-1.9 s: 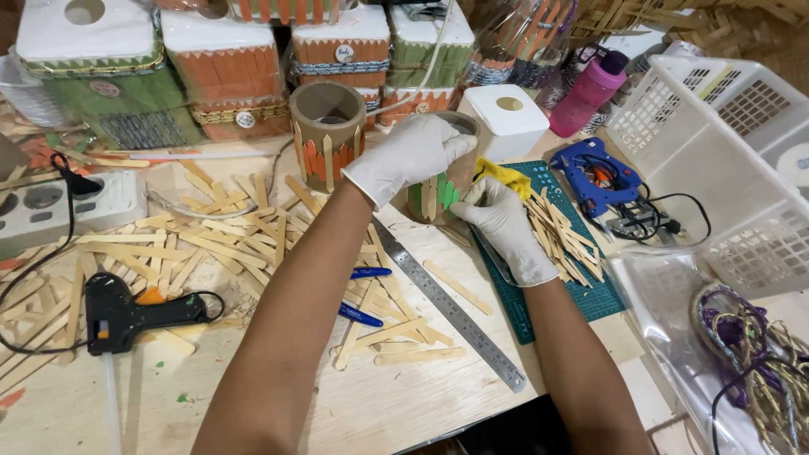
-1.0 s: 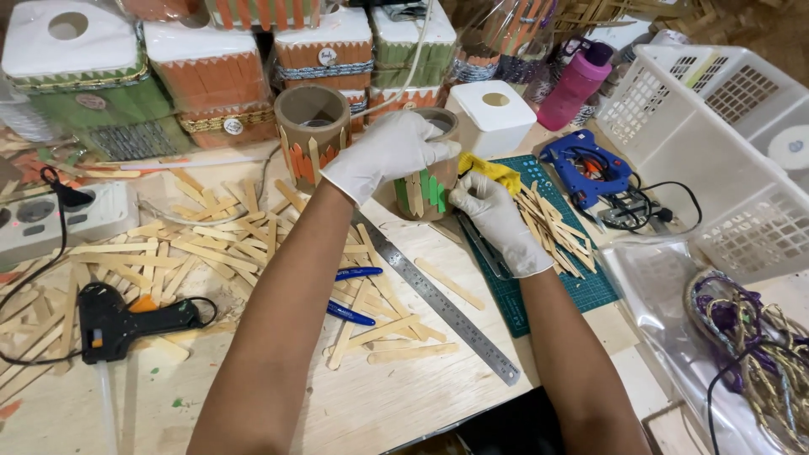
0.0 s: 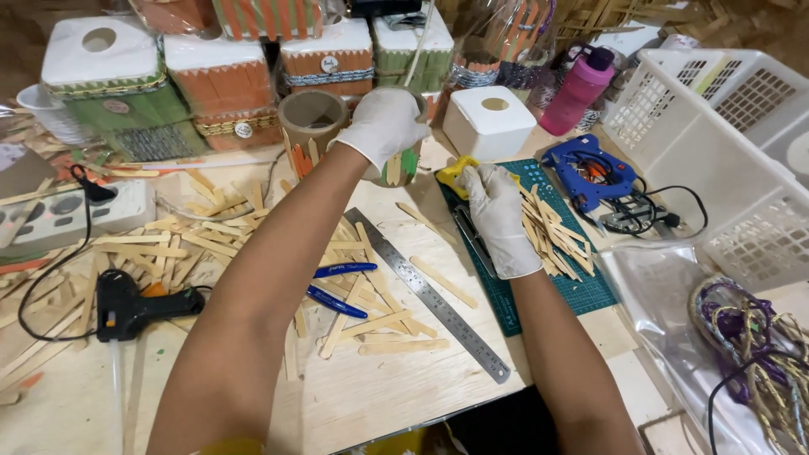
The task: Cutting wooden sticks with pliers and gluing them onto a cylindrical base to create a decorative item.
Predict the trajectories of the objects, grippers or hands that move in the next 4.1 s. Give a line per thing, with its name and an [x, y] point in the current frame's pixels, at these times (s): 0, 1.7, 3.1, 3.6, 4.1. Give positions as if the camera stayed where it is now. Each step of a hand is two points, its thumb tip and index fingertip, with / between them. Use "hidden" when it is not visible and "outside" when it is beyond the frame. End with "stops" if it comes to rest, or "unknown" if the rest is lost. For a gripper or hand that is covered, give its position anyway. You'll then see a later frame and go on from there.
black hot glue gun: [133, 307] [133, 307] [133, 307] [133, 306] [158, 272]
pointed wooden stick: [425, 221] [410, 243] [69, 272] [10, 229] outside
left hand: [427, 129]/[401, 137] outside [82, 238]/[85, 234] [38, 241]/[36, 236] [20, 244]/[14, 240]
right hand: [469, 169]/[461, 184] [438, 234]/[445, 230] [153, 252]/[163, 238] [145, 318]/[125, 266] [166, 300]/[143, 262]

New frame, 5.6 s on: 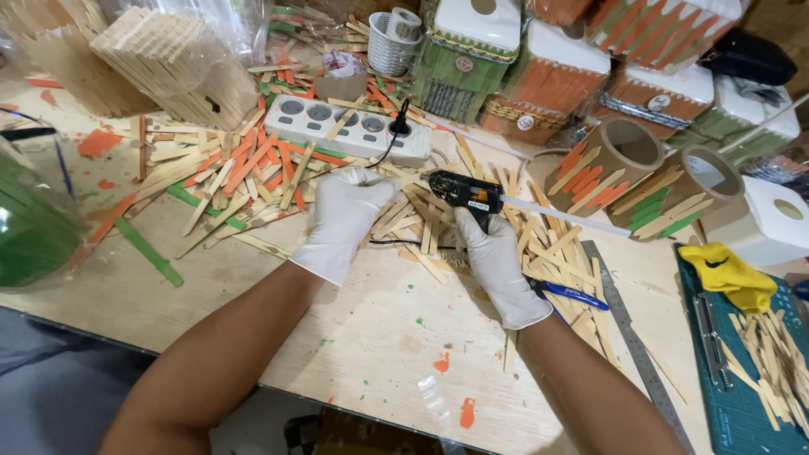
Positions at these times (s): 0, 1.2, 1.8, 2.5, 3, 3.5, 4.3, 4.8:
cardboard cylinder with green sticks: [675, 193] [675, 193] [675, 193] [675, 193] [675, 193] [675, 193] [687, 215] [672, 216]
black hot glue gun: [468, 196] [462, 201] [406, 236] [426, 236] stops
pointed wooden stick: [415, 177] [411, 179] [416, 144] [579, 186] [741, 297] outside [758, 239] [728, 228]
left hand: [398, 189]/[398, 182] [400, 192]/[397, 186] [379, 157]/[376, 151] [532, 119]/[575, 133] outside [737, 326]/[733, 308] [739, 195]/[721, 180] [669, 169]/[668, 183]
right hand: [452, 209]/[448, 224] [444, 212]/[450, 224] [420, 271]/[427, 204] [598, 226]/[609, 189] [708, 328]/[701, 297] outside [729, 271]/[739, 260] [714, 265]/[736, 256]

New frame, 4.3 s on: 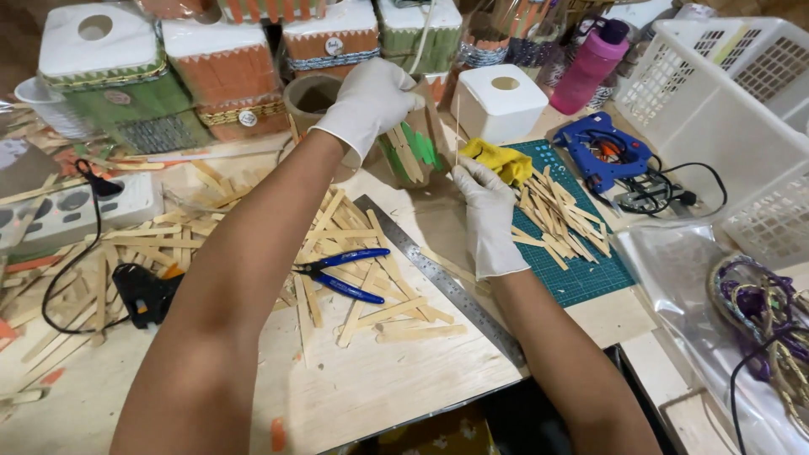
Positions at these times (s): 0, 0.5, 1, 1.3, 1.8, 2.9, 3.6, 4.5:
pointed wooden stick: [458, 131] [428, 135] [424, 136] [431, 137] [430, 138] [431, 137] [429, 134] [426, 145]
left hand: [421, 102]/[407, 95] [369, 105]/[377, 118] [414, 73]/[400, 93] [433, 103]/[408, 103] [438, 95]/[406, 106] [429, 75]/[405, 95] [382, 118]/[397, 112] [411, 116]/[397, 119]

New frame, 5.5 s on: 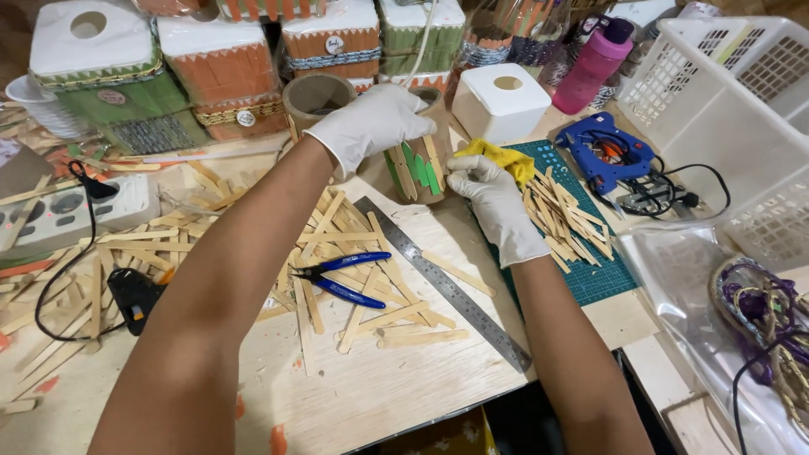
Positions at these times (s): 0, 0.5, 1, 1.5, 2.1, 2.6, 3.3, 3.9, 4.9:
cardboard cylinder with green sticks: [416, 150] [416, 150] [415, 152] [418, 156] [422, 156] [425, 161] [424, 162] [410, 140] [402, 137]
pointed wooden stick: [432, 158] [431, 154] [431, 155] [432, 162] [436, 164] [436, 170] [435, 173] [419, 154] [413, 158]
left hand: [435, 131]/[430, 119] [433, 125]/[399, 123] [435, 128]/[410, 135] [442, 137]/[432, 128] [431, 156]/[425, 144] [439, 157]/[437, 138] [413, 170]/[434, 142] [384, 130]/[427, 91] outside
right hand: [435, 180]/[447, 163] [439, 182]/[450, 170] [431, 181]/[456, 179] [435, 185]/[449, 180] [426, 189]/[443, 184] [429, 199]/[444, 191] [442, 200]/[447, 188] [453, 190]/[448, 181] [406, 222]/[411, 226]

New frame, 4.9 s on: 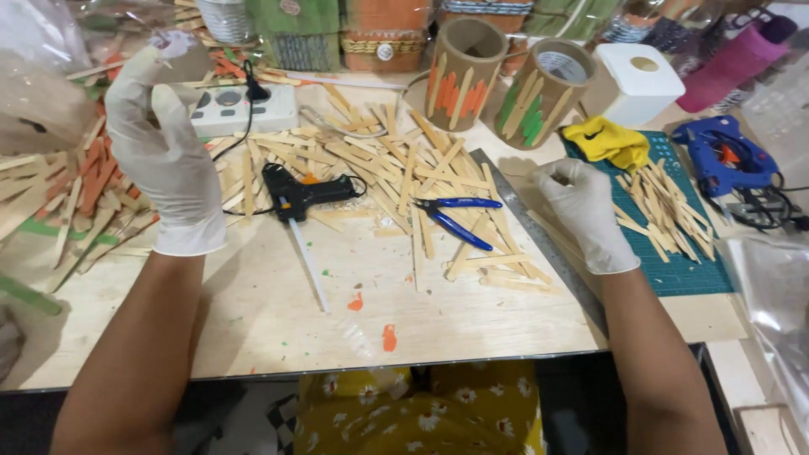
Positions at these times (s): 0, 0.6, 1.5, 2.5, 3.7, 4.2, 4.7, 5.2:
pointed wooden stick: hidden hidden hidden hidden [407, 222] [321, 177] [302, 146] [239, 109]
left hand: [156, 92]/[152, 58] [279, 152]/[286, 146] [359, 349]/[342, 350] [287, 148]/[287, 130] [241, 144]/[237, 135] [287, 180]/[289, 182] [228, 152]/[241, 136] [213, 123]/[207, 125]
right hand: [533, 175]/[536, 180] [529, 172]/[538, 180] [563, 153]/[559, 157] [598, 141]/[596, 143] [450, 203]/[444, 198] [383, 158]/[364, 164] [372, 147]/[369, 107] [336, 179]/[332, 168]

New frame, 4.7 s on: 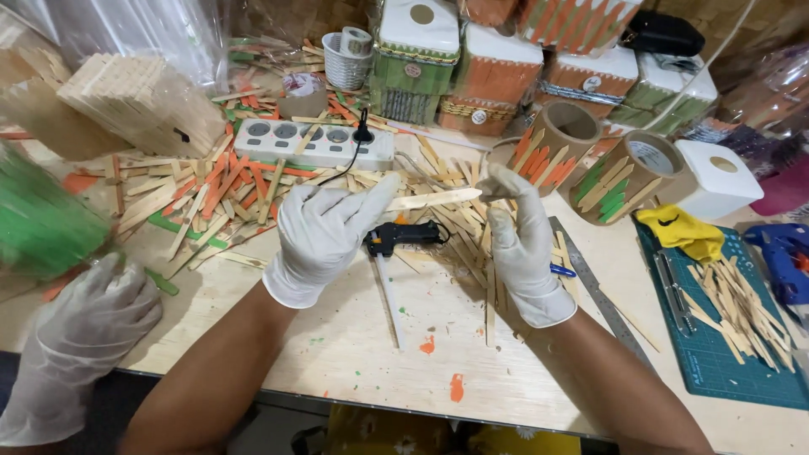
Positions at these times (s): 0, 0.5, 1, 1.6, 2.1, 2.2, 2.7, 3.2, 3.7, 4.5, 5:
black hot glue gun: [393, 236] [393, 236] [383, 230] [425, 193] [434, 193] [435, 193] [430, 195] [428, 195] [428, 195] [428, 195] [423, 200]
pointed wooden stick: [434, 198] [380, 157] [352, 137] [378, 156] [379, 162] [379, 166] [386, 171] stops
left hand: [375, 194]/[390, 183] [355, 165]/[351, 167] [335, 157]/[334, 155] [361, 184]/[358, 177] [368, 191]/[368, 182] [370, 195]/[370, 187] stops
right hand: [494, 210]/[491, 173] [439, 228]/[437, 218] [404, 251]/[393, 218] [423, 212]/[429, 186] [420, 217]/[425, 209] [422, 215]/[426, 211] [420, 215]/[424, 222] [420, 212]/[424, 223] [420, 211]/[426, 212] [422, 218]/[428, 204] [409, 215]/[419, 209]

